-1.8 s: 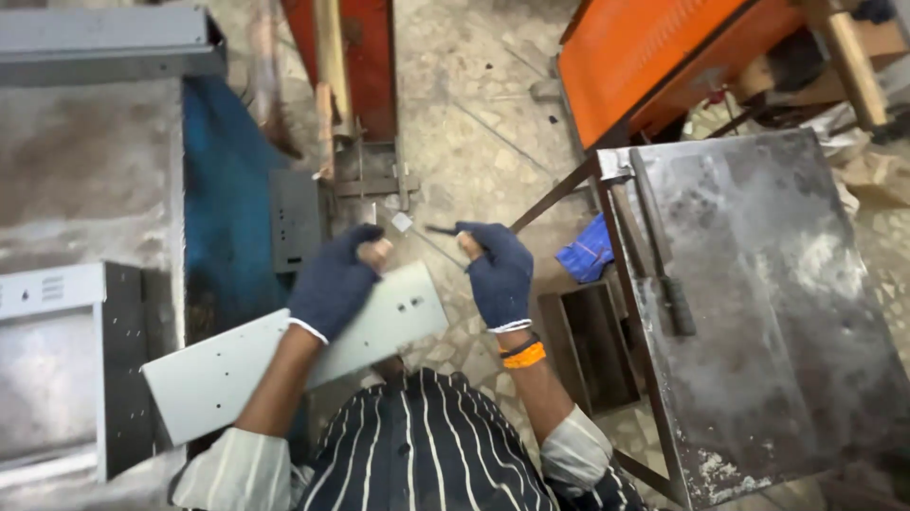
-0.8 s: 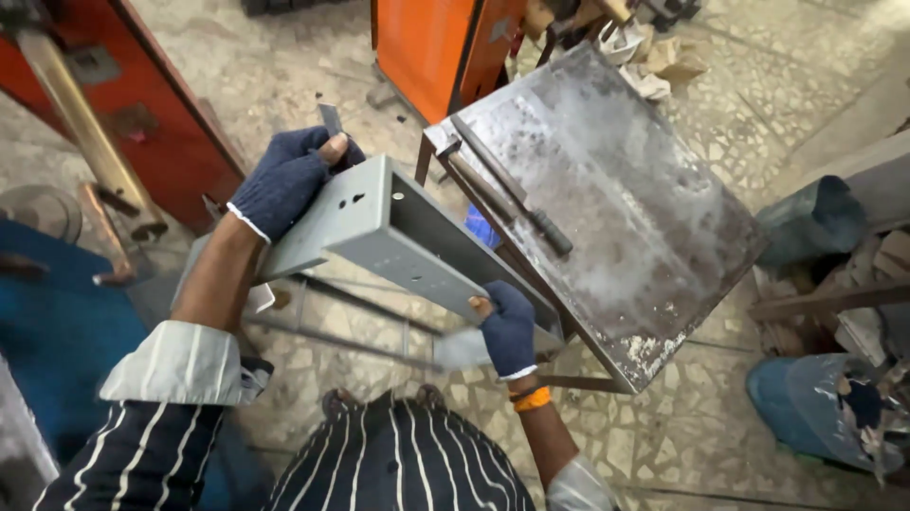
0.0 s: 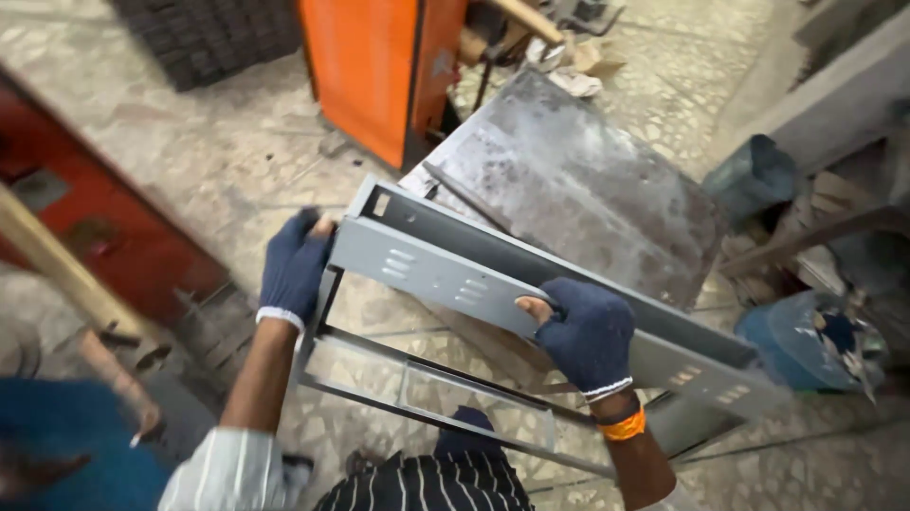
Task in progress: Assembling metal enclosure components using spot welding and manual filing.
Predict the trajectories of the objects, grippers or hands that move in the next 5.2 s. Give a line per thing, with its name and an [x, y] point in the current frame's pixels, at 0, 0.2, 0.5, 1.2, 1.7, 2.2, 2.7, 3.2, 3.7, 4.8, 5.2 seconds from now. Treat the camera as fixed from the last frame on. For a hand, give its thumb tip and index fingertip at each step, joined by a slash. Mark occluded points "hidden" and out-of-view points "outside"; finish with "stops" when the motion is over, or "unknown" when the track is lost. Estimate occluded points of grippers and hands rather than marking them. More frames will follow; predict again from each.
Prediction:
gray vented metal enclosure frame: [519, 341] [578, 288] [636, 199] [667, 107] [557, 155] stops
gray vented metal enclosure frame: outside outside outside outside outside outside outside outside outside [377, 470] [369, 486]
small flat metal strip: [317, 225] [313, 224] [378, 219] [443, 231] [423, 227] [288, 361] hidden hidden hidden [326, 467] [370, 491]
left hand: [326, 222]/[320, 215] [333, 225]/[339, 230] [387, 221]/[398, 235] [451, 223]/[458, 246] [433, 229]/[437, 226] [311, 355]/[322, 356] outside outside outside [335, 457]/[354, 454] [362, 479]/[381, 466]
right hand: [519, 298]/[548, 310] [538, 233]/[568, 240] [595, 136]/[625, 147] [616, 89]/[637, 67] [582, 101]/[590, 72] [395, 297]/[384, 270] [332, 376]/[313, 356] [285, 444]/[268, 425] [312, 439]/[296, 420] [326, 423]/[303, 415] [318, 451]/[298, 447]

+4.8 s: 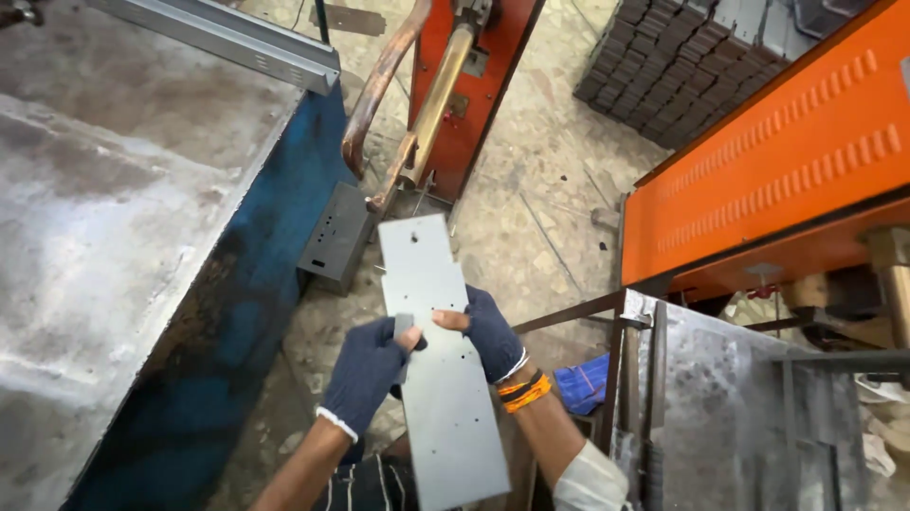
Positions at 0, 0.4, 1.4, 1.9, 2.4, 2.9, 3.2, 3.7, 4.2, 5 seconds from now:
gray vented metal enclosure frame: [444, 362] [442, 357] [359, 242] [354, 230] [354, 227] [357, 235] [364, 236] [365, 235] [375, 235] [373, 240]
small flat metal strip: [404, 328] [401, 372] [337, 228] [315, 174] [337, 158] [359, 159] [364, 160] hidden hidden hidden
left hand: [416, 330]/[417, 347] [412, 359]/[419, 374] [343, 236]/[353, 251] [327, 171]/[331, 158] [346, 161]/[351, 142] [362, 157]/[374, 148] [368, 163]/[376, 151] [377, 215]/[376, 146] [389, 207]/[381, 157] [387, 197]/[381, 150]
right hand: [441, 310]/[430, 293] [427, 312]/[413, 298] [370, 265]/[398, 185] [372, 262]/[394, 185] [367, 260]/[390, 181] [370, 264]/[390, 184] [375, 263]/[391, 181] [377, 258]/[403, 172] [372, 238]/[407, 163] [370, 239]/[401, 169]

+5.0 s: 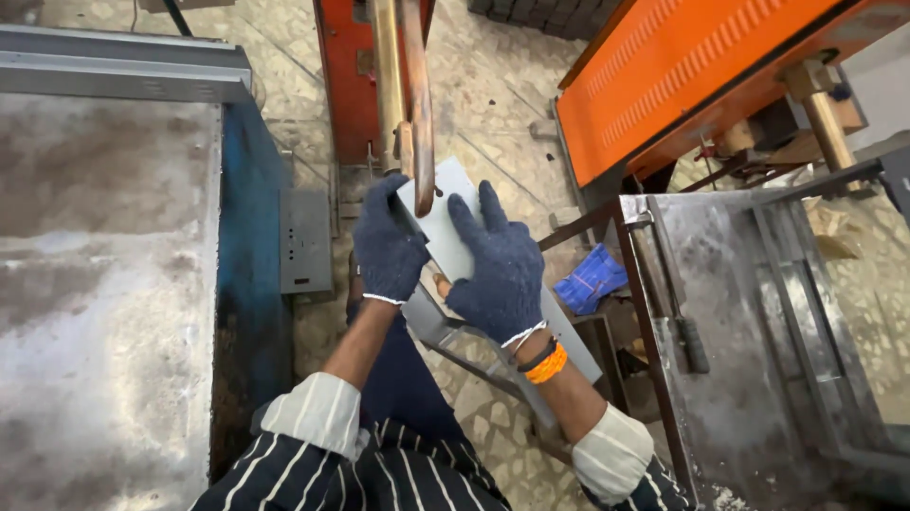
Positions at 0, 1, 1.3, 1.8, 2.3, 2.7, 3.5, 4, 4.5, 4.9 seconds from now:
gray vented metal enclosure frame: [476, 291] [480, 306] [481, 310] [483, 303] [480, 312] [477, 298] [477, 295] [472, 302] [479, 302] [479, 307]
left hand: [420, 226]/[400, 181] [430, 246]/[407, 195] [426, 244]/[406, 197] [427, 243]/[407, 195] [431, 240]/[407, 196] [431, 218]/[398, 181] [429, 230]/[396, 182] [424, 230]/[402, 179] [431, 231]/[404, 181] [421, 240]/[406, 186]

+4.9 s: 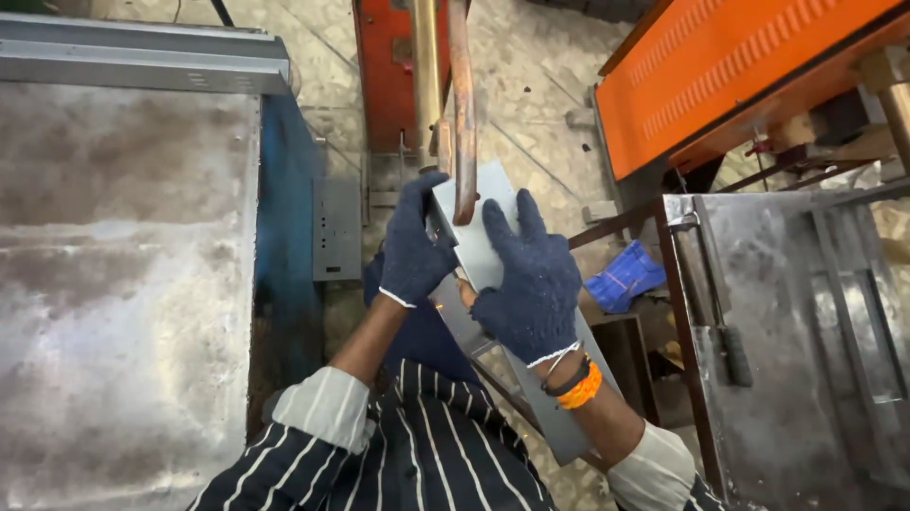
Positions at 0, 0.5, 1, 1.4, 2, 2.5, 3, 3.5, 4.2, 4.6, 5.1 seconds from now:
gray vented metal enclosure frame: [515, 309] [516, 314] [530, 314] [535, 308] [539, 293] [522, 312] [505, 308] [579, 367] [647, 354] [627, 341] [564, 340]
small flat metal strip: hidden hidden hidden hidden hidden hidden hidden hidden [474, 270] [517, 242] [505, 242]
left hand: [455, 237]/[442, 181] [461, 244]/[446, 189] [471, 250]/[441, 204] [463, 251]/[439, 207] [466, 248]/[437, 205] [472, 246]/[445, 199] [470, 263]/[452, 212] [470, 313]/[476, 272] [462, 285]/[460, 288] [497, 256]/[490, 262] [491, 260]/[485, 255]
right hand: [467, 288]/[491, 203] [470, 293]/[491, 211] [484, 300]/[491, 218] [489, 299]/[489, 220] [497, 292]/[486, 217] [487, 303]/[494, 216] [479, 304]/[526, 221] [530, 359]/[560, 271] [692, 384]/[745, 286] [758, 335]/[800, 225] [734, 288]/[771, 222]

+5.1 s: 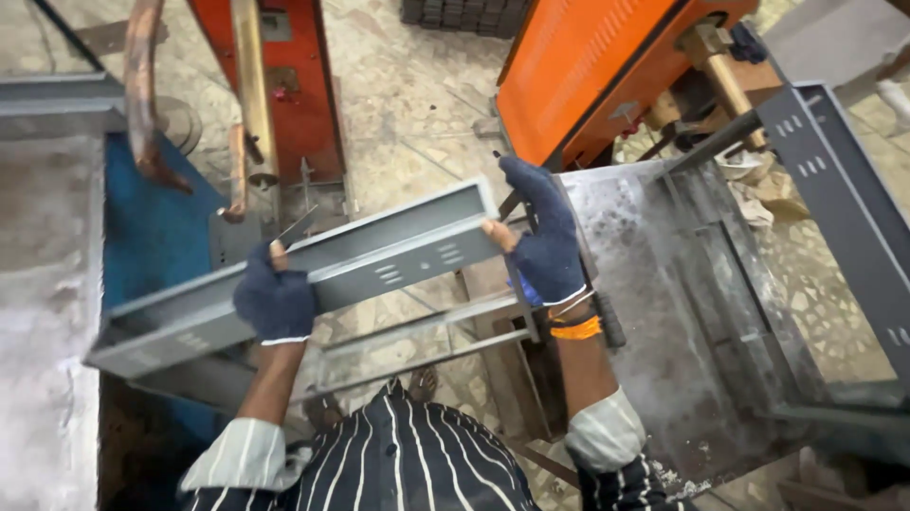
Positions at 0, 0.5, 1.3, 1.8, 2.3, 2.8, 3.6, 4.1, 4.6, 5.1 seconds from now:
gray vented metal enclosure frame: [341, 312] [240, 292] [245, 336] [215, 349] [301, 333] [263, 371] [169, 393] [169, 313] [156, 292] [128, 301]
small flat metal strip: [296, 227] [346, 242] [283, 273] [144, 295] [120, 288] [219, 288] [158, 278] [149, 215] [128, 174] [131, 227]
left hand: [278, 246]/[277, 242] [320, 270]/[319, 244] [291, 304]/[289, 276] [83, 300]/[109, 291] [87, 281]/[110, 288] [183, 285]/[204, 311] [103, 279]/[132, 293] [94, 200]/[118, 224] [81, 176]/[95, 186] [68, 211]/[93, 220]
right hand: [481, 237]/[499, 169] [332, 306]/[342, 302] [305, 330]/[305, 315] [298, 338]/[304, 315] [332, 334]/[337, 310] [371, 340]/[381, 322] [262, 275]/[260, 254] [208, 289]/[239, 168] [200, 249]/[215, 154] [182, 272]/[224, 171]

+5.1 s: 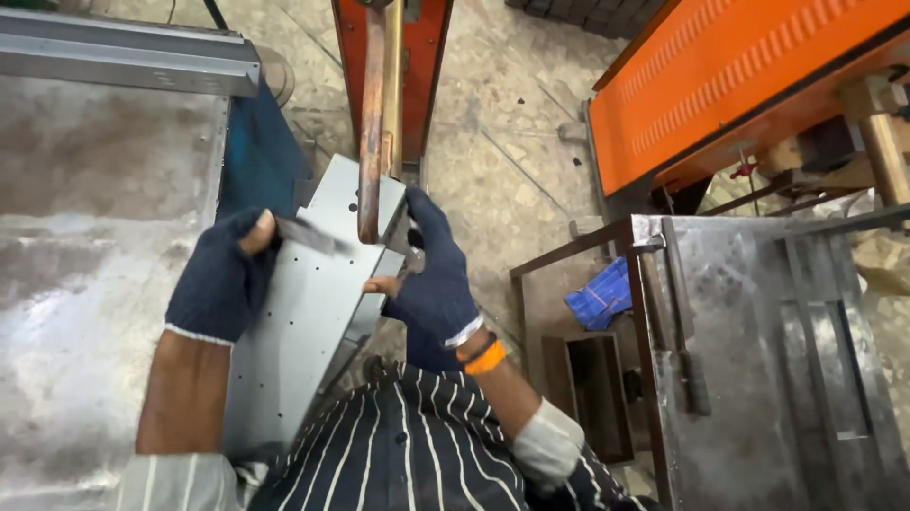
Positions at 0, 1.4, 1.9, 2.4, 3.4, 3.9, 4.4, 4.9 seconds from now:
gray vented metal enclosure frame: [306, 315] [320, 320] [320, 318] [319, 317] [313, 328] [311, 330] stops
small flat metal strip: [309, 236] [418, 226] hidden hidden hidden hidden [400, 217] [402, 222]
left hand: [261, 214]/[278, 225] [330, 245]/[316, 203] [331, 243]/[318, 200] [331, 240]/[316, 198] [322, 241]/[314, 208] [320, 248]/[306, 214] [320, 250]/[301, 218] [325, 253]/[302, 221]
right hand: [359, 295]/[410, 197] [431, 243]/[425, 212] [412, 210]/[396, 191] [395, 223]/[391, 185] [371, 250]/[394, 200] [364, 257]/[389, 205] [389, 231]/[383, 200] [395, 223]/[390, 206]

